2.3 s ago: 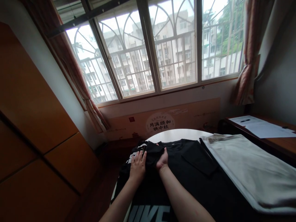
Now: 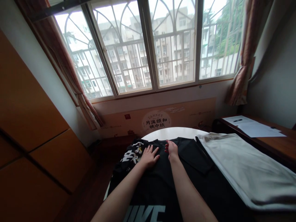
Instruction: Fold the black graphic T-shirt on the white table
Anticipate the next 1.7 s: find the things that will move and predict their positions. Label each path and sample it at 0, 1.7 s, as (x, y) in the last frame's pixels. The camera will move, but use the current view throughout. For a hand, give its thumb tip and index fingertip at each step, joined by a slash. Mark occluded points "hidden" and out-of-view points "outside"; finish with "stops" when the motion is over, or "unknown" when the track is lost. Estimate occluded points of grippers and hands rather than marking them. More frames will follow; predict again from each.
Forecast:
black Nike T-shirt: (178, 188) outside
left hand: (160, 156)/(158, 148) outside
right hand: (167, 141)/(166, 141) outside

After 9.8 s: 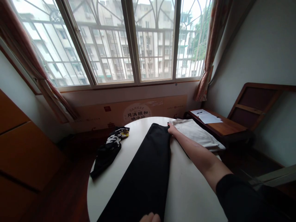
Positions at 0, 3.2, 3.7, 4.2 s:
black Nike T-shirt: (147, 169) (159, 157) (157, 158) (158, 161)
right hand: (165, 128)/(166, 126) (149, 129)/(149, 126) (148, 130)/(145, 124) (188, 175)/(180, 167)

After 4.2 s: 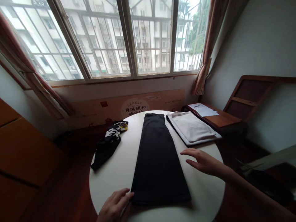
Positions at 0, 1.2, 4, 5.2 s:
black Nike T-shirt: (158, 151) (157, 160) (173, 194) (161, 159)
left hand: (128, 201)/(134, 193) (128, 199)/(133, 192) outside/(147, 214) (154, 155)/(151, 146)
right hand: (187, 162)/(179, 156) (186, 198)/(180, 197) (218, 208)/(211, 201) (158, 146)/(155, 136)

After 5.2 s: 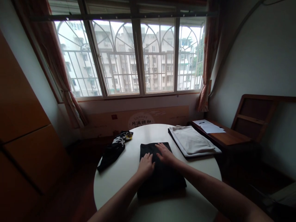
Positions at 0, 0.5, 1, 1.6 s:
left hand: (154, 162)/(152, 154) (155, 167)/(153, 159) (149, 155)/(144, 150) (154, 157)/(151, 149)
right hand: (158, 154)/(156, 145) (158, 162)/(157, 154) (158, 160)/(158, 152) (160, 156)/(160, 146)

